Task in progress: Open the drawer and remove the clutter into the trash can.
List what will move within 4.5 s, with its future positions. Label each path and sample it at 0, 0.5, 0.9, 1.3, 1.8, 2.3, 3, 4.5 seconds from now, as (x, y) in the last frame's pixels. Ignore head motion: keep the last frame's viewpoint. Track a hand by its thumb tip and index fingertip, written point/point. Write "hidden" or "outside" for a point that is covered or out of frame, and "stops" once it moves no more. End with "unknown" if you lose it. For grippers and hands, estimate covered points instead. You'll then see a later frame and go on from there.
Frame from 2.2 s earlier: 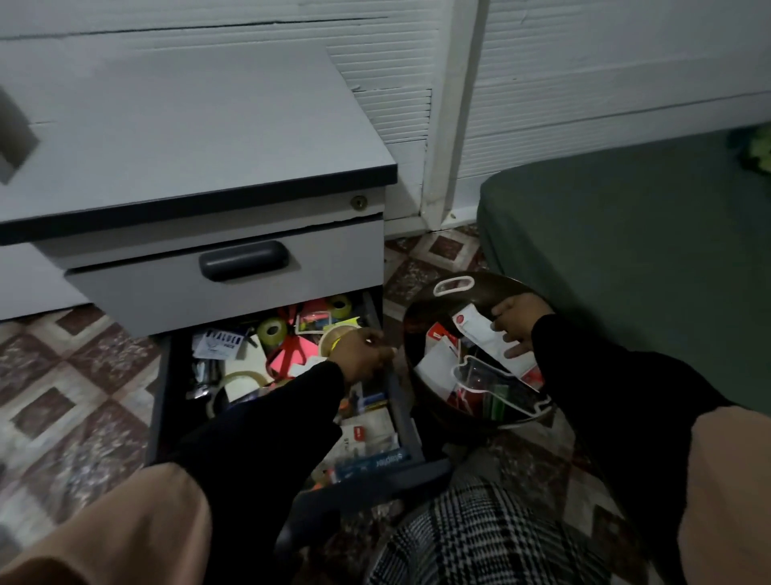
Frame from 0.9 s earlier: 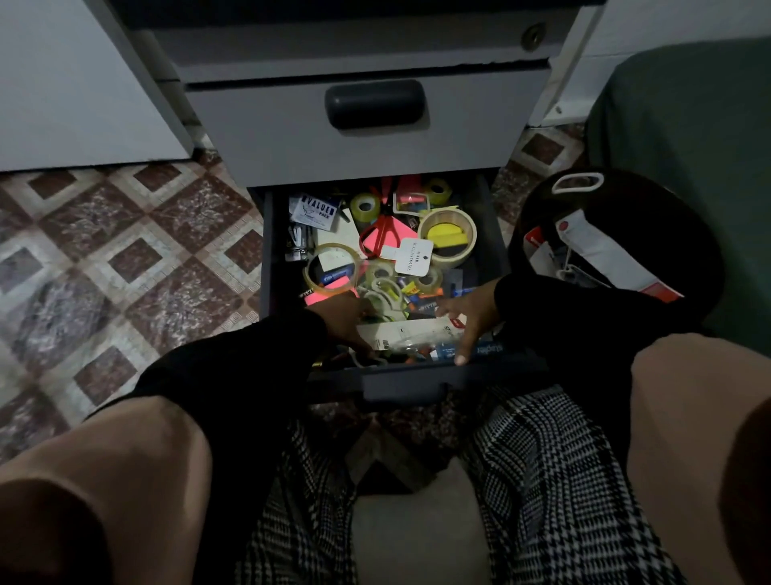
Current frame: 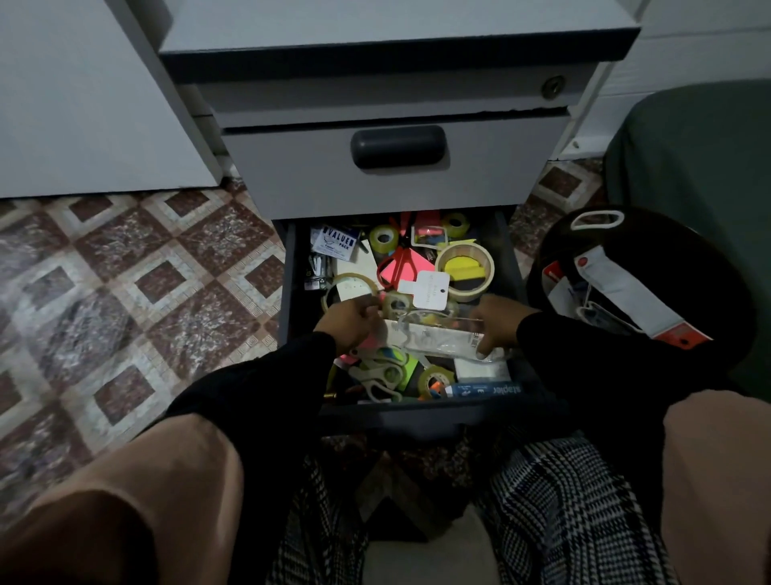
clear plastic blister pack: (431, 330) (433, 327) (444, 305) (495, 292) (506, 278) (511, 273) (611, 278) (647, 310)
white cardboard backing card: (431, 339) (426, 346) (439, 351) (439, 351) (480, 357) (487, 360) (490, 329) (575, 286)
blue stapler box: (484, 390) (484, 390) (484, 390) (484, 390) (484, 390) (486, 384) (488, 343) (601, 288)
left hand: (377, 308)/(381, 299) (382, 309)/(379, 306) (361, 294)/(354, 288) (377, 332)/(368, 339) (470, 377)/(447, 325) (467, 385)/(474, 332) (492, 346)/(470, 344) (361, 346)/(362, 333)
right hand: (477, 354)/(475, 332) (470, 364)/(463, 307) (474, 343)/(477, 328) (501, 322)/(509, 315) (510, 313)/(521, 302) (515, 305)/(531, 293) (612, 310)/(636, 303) (477, 354)/(474, 333)

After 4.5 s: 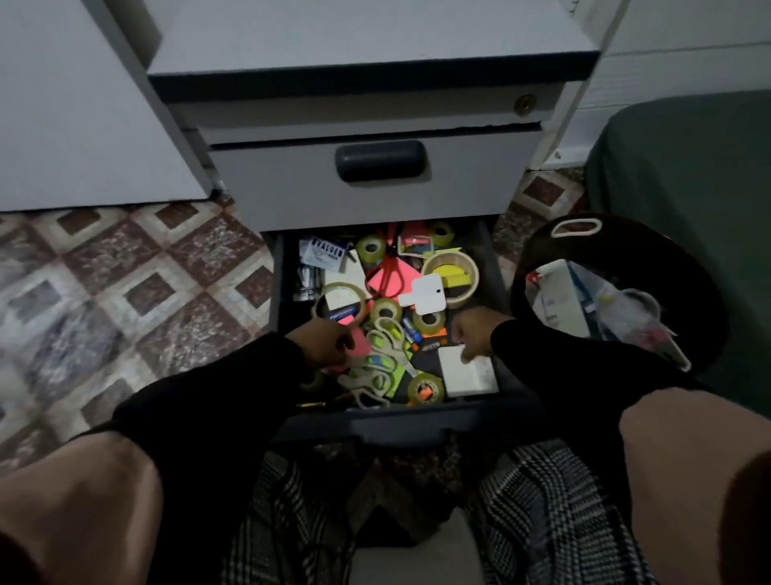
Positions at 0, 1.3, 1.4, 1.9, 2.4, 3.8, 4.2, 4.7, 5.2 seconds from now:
blue and white value pack packaging: (322, 256) (316, 251) (322, 252) (314, 259) (357, 309) (349, 305) (357, 328) (352, 312) (493, 279)
white paper tag: (428, 293) (411, 303) (412, 309) (408, 296) (413, 281) (415, 270) (433, 297) (439, 291) (569, 314)
left hand: (348, 354)/(350, 341) (324, 285)/(329, 244) (324, 283)/(335, 250) (320, 303)/(327, 287) (351, 290)/(332, 277) (338, 316)/(325, 288) (363, 361)/(337, 316) (344, 329)/(332, 304) (505, 305)/(482, 261)
right hand: (461, 359)/(459, 339) (424, 303)/(403, 289) (426, 304)/(409, 292) (420, 302)/(399, 290) (423, 286)/(416, 286) (417, 275)/(406, 263) (436, 301)/(432, 289) (444, 291)/(443, 291) (578, 270)/(569, 278)

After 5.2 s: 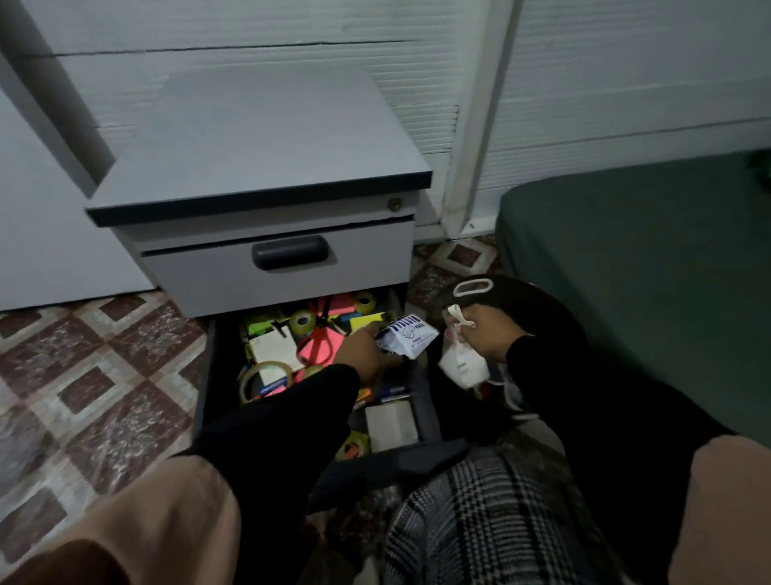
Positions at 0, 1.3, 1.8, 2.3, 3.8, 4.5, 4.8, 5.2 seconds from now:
blue and white value pack packaging: (407, 337) (474, 311) stops
small yellow-edged clear wrapper: hidden hidden hidden hidden hidden (347, 356) (362, 358) (387, 350)
left hand: (404, 358)/(386, 323) (289, 354)/(275, 321) (298, 343)/(281, 317) (289, 364)/(277, 336) (297, 368)/(281, 341) (228, 376)/(236, 340) (219, 390)/(231, 354) (259, 395)/(267, 377)
right hand: (457, 323)/(456, 329) (326, 347)/(332, 313) (327, 347)/(335, 315) (336, 361)/(345, 349) (322, 347)/(322, 326) (343, 357)/(342, 346) (358, 358)/(360, 343) (389, 352)/(388, 341)

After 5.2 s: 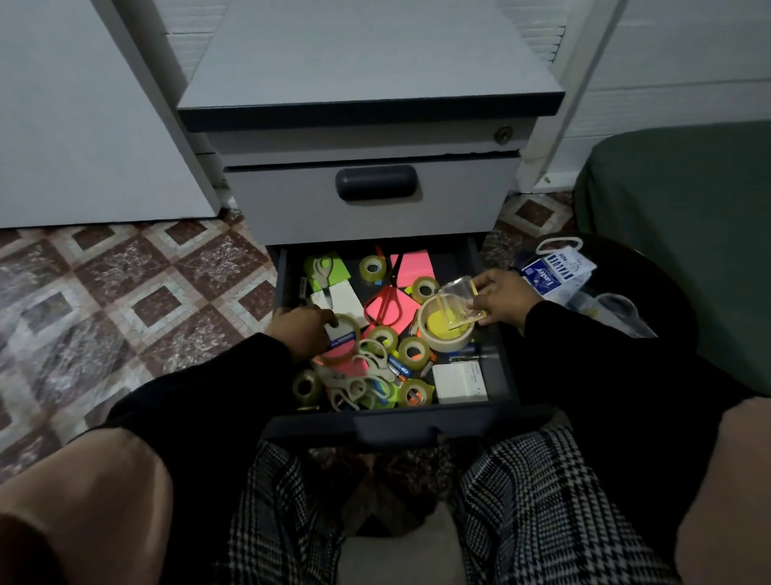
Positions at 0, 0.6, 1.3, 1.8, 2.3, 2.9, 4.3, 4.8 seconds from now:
small yellow-edged clear wrapper: (458, 303) (574, 295) (583, 281) stops
black trash can: (605, 302) (605, 302) (596, 312) (621, 275) (609, 282) stops
white sticky note pad: (459, 382) (459, 382) (459, 382) (459, 382) (459, 382) (459, 382) (437, 336) (436, 337)
left hand: (328, 331)/(335, 315) (477, 321)/(477, 303) (531, 318)/(533, 315) (550, 281)/(549, 278) (482, 289)/(485, 270) (329, 354)/(332, 343) (337, 320)/(319, 297) (340, 325)/(320, 284)
right hand: (467, 304)/(468, 292) (597, 293)/(596, 283) (640, 373)/(626, 370) (658, 315)/(641, 297) (602, 296)/(587, 289) (469, 371)/(462, 359) (445, 320)/(436, 310) (447, 321)/(438, 312)

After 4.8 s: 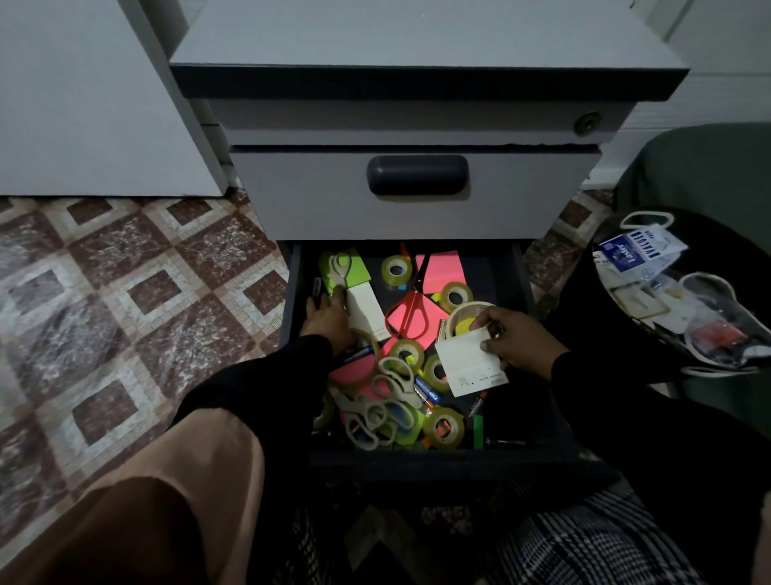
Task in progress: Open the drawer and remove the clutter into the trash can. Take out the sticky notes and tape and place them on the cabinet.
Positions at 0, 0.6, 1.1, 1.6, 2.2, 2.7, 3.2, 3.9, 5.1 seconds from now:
white sticky note pad: (471, 362) (474, 352) (501, 315) (587, 93) (524, 10) outside outside outside outside
cream sticky note pad: (366, 311) (365, 311) (358, 271) (373, 37) outside outside outside stops
left hand: (357, 335)/(335, 286) (339, 301)/(340, 298) (312, 251)/(302, 265) outside (396, 33)/(396, 5) outside outside (457, 56)/(446, 0) (340, 358)/(333, 355)
right hand: (484, 343)/(474, 331) (487, 331)/(493, 323) (539, 291)/(547, 279) (655, 72)/(661, 52) (550, 28)/(534, 19) outside outside (562, 12)/outside (437, 338)/(428, 321)

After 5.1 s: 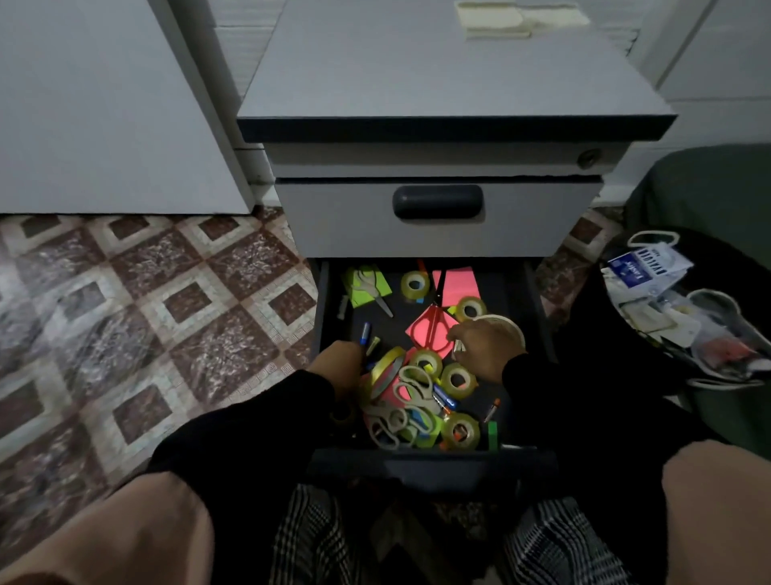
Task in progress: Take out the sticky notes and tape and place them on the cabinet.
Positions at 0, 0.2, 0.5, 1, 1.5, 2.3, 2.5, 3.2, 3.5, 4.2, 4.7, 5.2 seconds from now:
pink sticky note pad: (434, 330) (434, 330) (434, 330) (433, 332) (456, 332) (551, 199) (591, 126) outside (558, 8) (559, 17) stops
pink sticky note pad with orange edge: (388, 386) (391, 384) (391, 378) (391, 382) (371, 354) (443, 190) (477, 111) outside outside outside (493, 5) (493, 5)
left hand: (364, 365)/(356, 363) (362, 364)/(358, 365) (360, 362)/(357, 362) (373, 374)/(363, 368) (356, 343)/(351, 334) (393, 208)/(388, 182) (415, 148)/(416, 119) (454, 38)/(446, 12) (452, 39)/(444, 19) (459, 20)/outside (464, 21)/(462, 3) (410, 180)/(420, 161)
right hand: (453, 347)/(445, 332) (448, 342)/(443, 328) (448, 335)/(448, 317) (457, 337)/(458, 320) (469, 325)/(478, 328) (595, 201)/(626, 187) (639, 130)/(678, 107) (597, 34)/(621, 2) (581, 24)/(587, 19) (618, 10)/outside (625, 7)/outside (578, 149)/(588, 122)

